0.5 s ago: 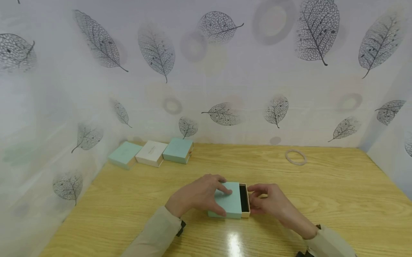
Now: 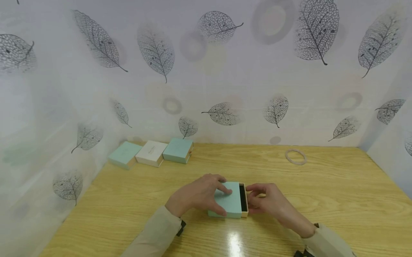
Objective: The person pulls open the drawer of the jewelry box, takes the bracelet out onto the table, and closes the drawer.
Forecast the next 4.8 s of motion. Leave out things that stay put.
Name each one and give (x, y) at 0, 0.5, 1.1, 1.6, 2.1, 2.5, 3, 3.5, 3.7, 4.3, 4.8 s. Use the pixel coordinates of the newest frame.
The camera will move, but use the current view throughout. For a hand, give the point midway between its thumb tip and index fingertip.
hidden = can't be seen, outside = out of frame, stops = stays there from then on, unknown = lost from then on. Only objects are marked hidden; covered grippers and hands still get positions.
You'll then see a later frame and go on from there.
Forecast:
mint green jewelry box: (226, 199) (226, 199) (225, 199) (225, 199) (225, 199) (226, 199) (241, 186) (256, 172) (261, 166) (270, 155) (270, 154)
left hand: (229, 204) (229, 204) (229, 204) (229, 204) (228, 205) (227, 210) (242, 196) (258, 180) (263, 173) (273, 160) (274, 160)
right hand: (246, 195) (244, 195) (241, 196) (240, 196) (240, 195) (258, 194) (287, 195) (299, 200) (301, 203) (302, 204) (304, 205)

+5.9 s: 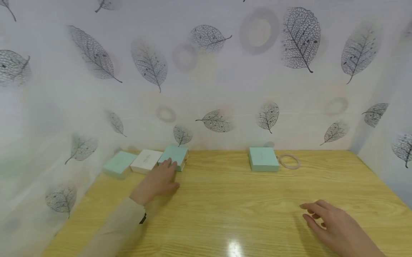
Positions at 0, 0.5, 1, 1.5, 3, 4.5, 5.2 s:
mint green jewelry box: (173, 158) (190, 180) (200, 195) (207, 201) (221, 209) stops
left hand: (177, 174) (195, 195) (202, 199) (209, 206) (225, 218) stops
right hand: (303, 216) (298, 216) (286, 217) (261, 206) (236, 204) (240, 205) (239, 206)

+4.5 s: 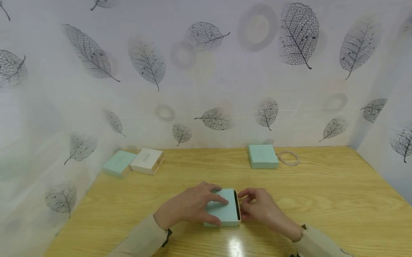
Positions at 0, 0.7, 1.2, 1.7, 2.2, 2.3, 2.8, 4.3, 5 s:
right hand: (239, 203) (239, 203) (240, 203) (241, 203) (243, 203) (243, 203) (243, 203) (246, 203) (252, 204)

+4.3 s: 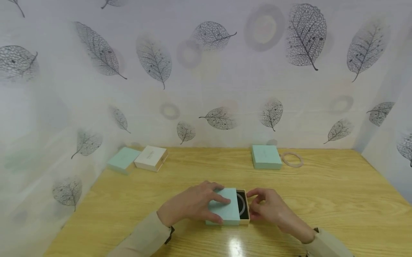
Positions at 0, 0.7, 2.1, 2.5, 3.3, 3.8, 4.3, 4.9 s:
cream box drawer with black lining: (243, 206) (247, 207) (251, 207) (253, 207) (258, 207) stops
gray bangle bracelet: (241, 204) (241, 204) (241, 204) (241, 204) (241, 204) (241, 204) (256, 202) (256, 199)
right hand: (249, 203) (255, 203) (265, 203) (269, 204) (274, 203) (267, 196) (263, 201) (264, 195)

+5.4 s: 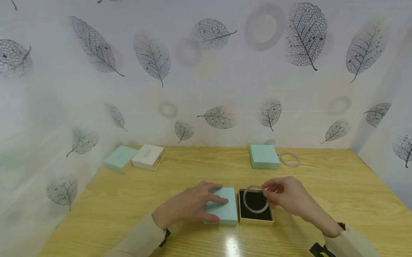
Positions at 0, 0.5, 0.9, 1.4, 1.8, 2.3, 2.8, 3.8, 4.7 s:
gray bangle bracelet: (256, 199) (252, 185) (245, 176) (240, 174) (236, 168) (235, 161) stops
right hand: (262, 193) (261, 180) (252, 171) (246, 170) (242, 168) (240, 171) (237, 169) (274, 199) (267, 202)

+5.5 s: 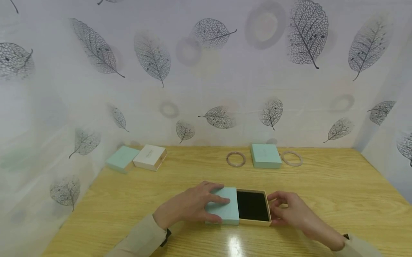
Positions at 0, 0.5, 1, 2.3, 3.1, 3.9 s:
right hand: (269, 206) (268, 205) (267, 204) (264, 204) (260, 204) (257, 204)

